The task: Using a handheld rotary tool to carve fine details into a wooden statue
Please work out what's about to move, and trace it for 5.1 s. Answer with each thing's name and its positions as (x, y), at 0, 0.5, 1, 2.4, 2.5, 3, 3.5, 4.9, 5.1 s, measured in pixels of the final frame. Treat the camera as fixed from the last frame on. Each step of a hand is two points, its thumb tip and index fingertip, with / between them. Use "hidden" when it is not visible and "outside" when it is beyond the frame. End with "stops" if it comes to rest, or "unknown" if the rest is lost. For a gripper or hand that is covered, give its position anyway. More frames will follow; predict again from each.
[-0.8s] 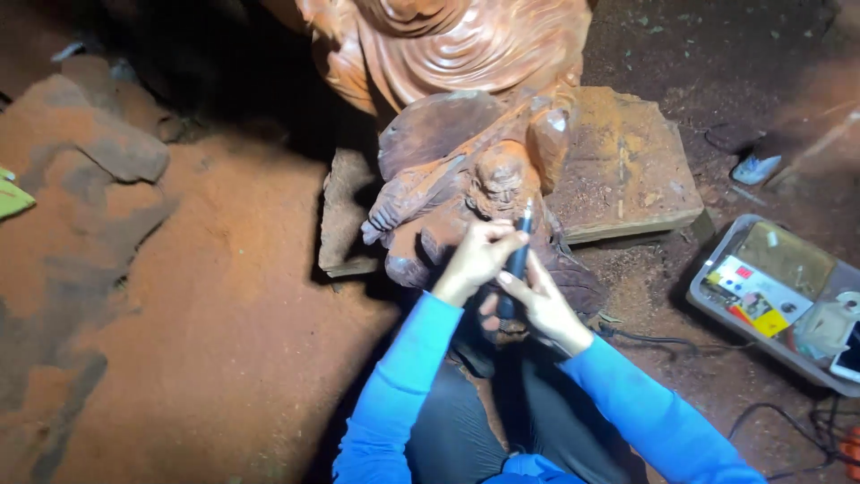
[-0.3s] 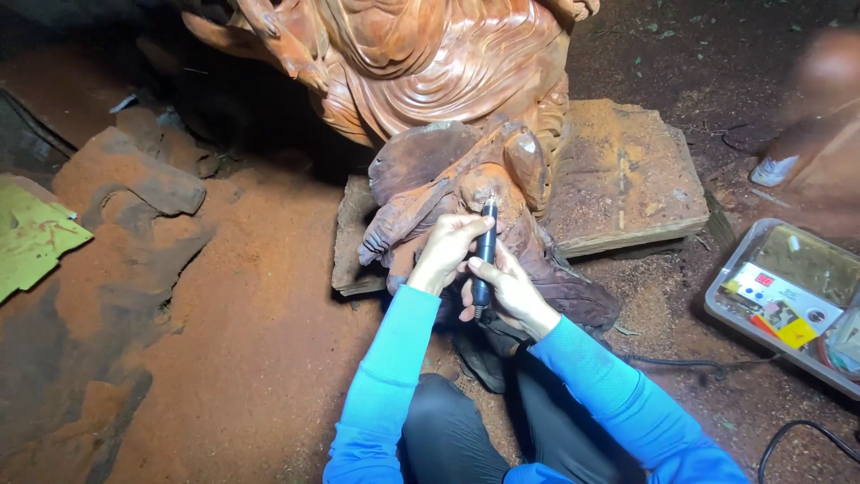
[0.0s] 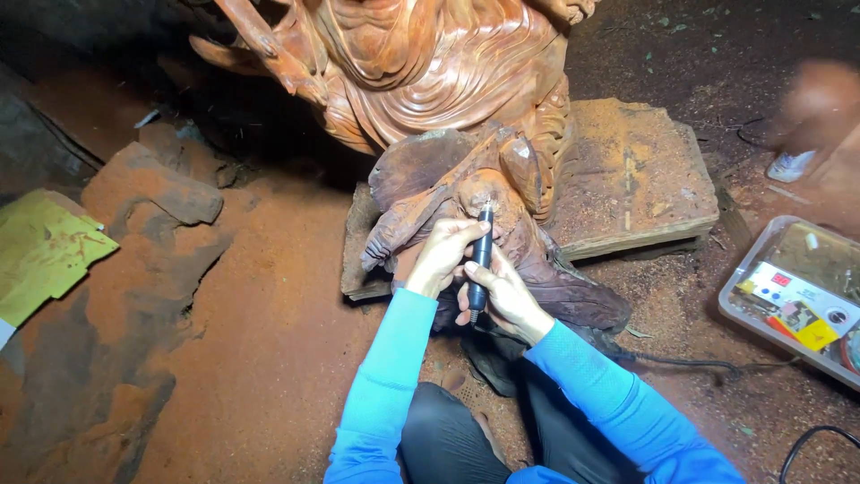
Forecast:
black handheld rotary tool: (480, 261) (481, 266) (486, 262) (494, 304) (477, 305) (378, 332) (353, 353) (495, 283) (501, 283)
left hand: (488, 225)/(491, 231) (489, 230)/(491, 236) (492, 223)/(493, 229) (479, 279)/(491, 275) (454, 282)/(467, 275) (347, 322)/(362, 320) (332, 341)/(340, 335) (489, 261)/(496, 268) (498, 263)/(503, 269)
right hand: (466, 264)/(464, 252) (468, 264)/(466, 252) (475, 266)/(471, 253) (498, 336)/(492, 323) (510, 345)/(510, 325) (660, 400)/(668, 411) (834, 351)/(828, 349) (485, 300)/(487, 258) (492, 296)/(490, 254)

